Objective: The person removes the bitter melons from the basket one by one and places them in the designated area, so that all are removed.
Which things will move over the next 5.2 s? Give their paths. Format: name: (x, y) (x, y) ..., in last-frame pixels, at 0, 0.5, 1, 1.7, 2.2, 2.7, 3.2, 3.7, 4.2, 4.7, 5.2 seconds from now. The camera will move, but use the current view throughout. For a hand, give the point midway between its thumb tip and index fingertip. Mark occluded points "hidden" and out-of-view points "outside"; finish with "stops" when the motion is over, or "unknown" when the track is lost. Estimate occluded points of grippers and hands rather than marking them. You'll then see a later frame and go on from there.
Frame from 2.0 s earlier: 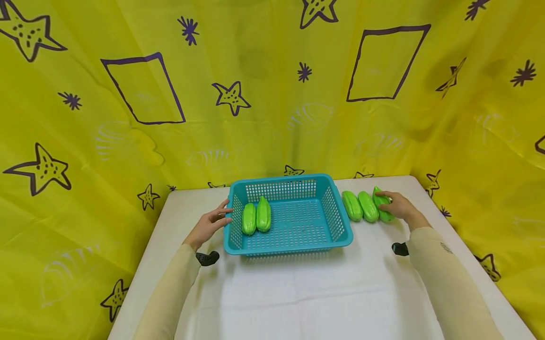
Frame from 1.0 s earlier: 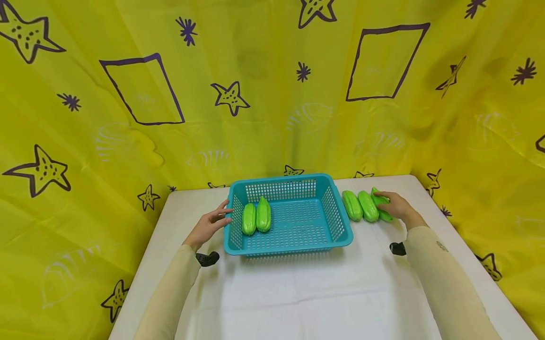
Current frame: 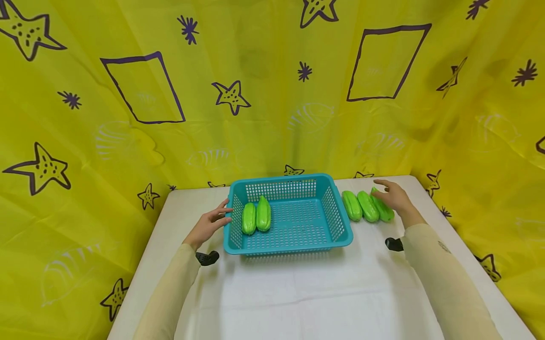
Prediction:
right hand: (378, 187) (362, 170) (339, 168) (302, 177) (283, 182) (273, 188) (271, 193) (265, 205) (261, 208) stops

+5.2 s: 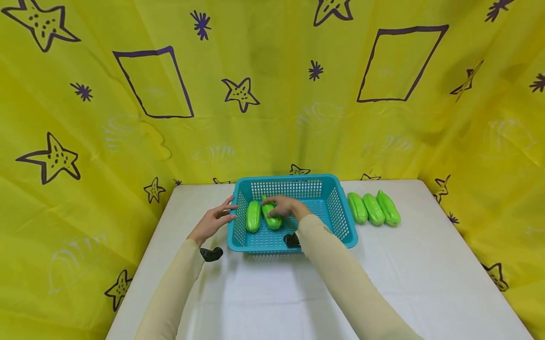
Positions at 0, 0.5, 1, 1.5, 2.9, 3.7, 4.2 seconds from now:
green bitter melon: (272, 214) (273, 206) (281, 191) (299, 185) (364, 215) (376, 242) (376, 242)
right hand: (268, 211) (270, 201) (279, 186) (298, 180) (367, 207) (375, 236) (373, 236)

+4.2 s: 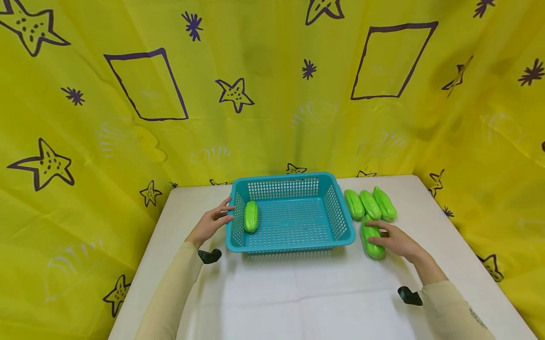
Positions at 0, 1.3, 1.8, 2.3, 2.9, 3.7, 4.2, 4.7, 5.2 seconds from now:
right hand: (370, 232) (378, 231) (372, 204) (354, 187) (335, 174) (291, 179) (272, 184) (263, 190) (258, 199)

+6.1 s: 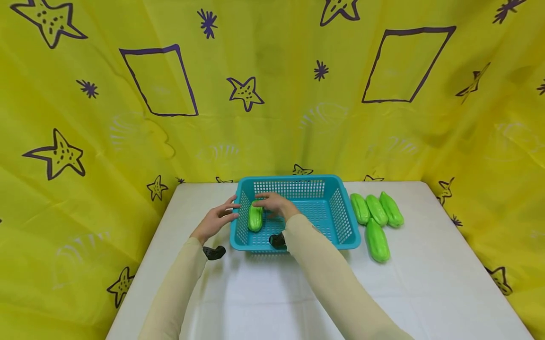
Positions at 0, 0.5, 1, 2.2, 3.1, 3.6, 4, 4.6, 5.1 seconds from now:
green bitter melon: (255, 216) (255, 217) (259, 215) (265, 203) (285, 187) (308, 197) (323, 205) (348, 217) (366, 219)
right hand: (257, 200) (255, 207) (255, 210) (261, 197) (284, 179) (307, 190) (324, 197) (348, 207) (368, 212)

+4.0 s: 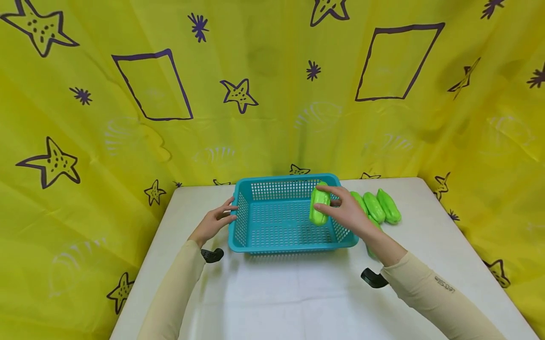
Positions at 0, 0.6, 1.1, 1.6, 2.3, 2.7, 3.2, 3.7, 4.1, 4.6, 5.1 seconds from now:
green bitter melon: (319, 204) (344, 215) (363, 217) (387, 221) (397, 235) (397, 239) stops
right hand: (320, 196) (344, 206) (364, 210) (390, 215) (399, 230) (398, 232) (397, 236) (396, 236) (398, 237) (403, 232) (397, 213)

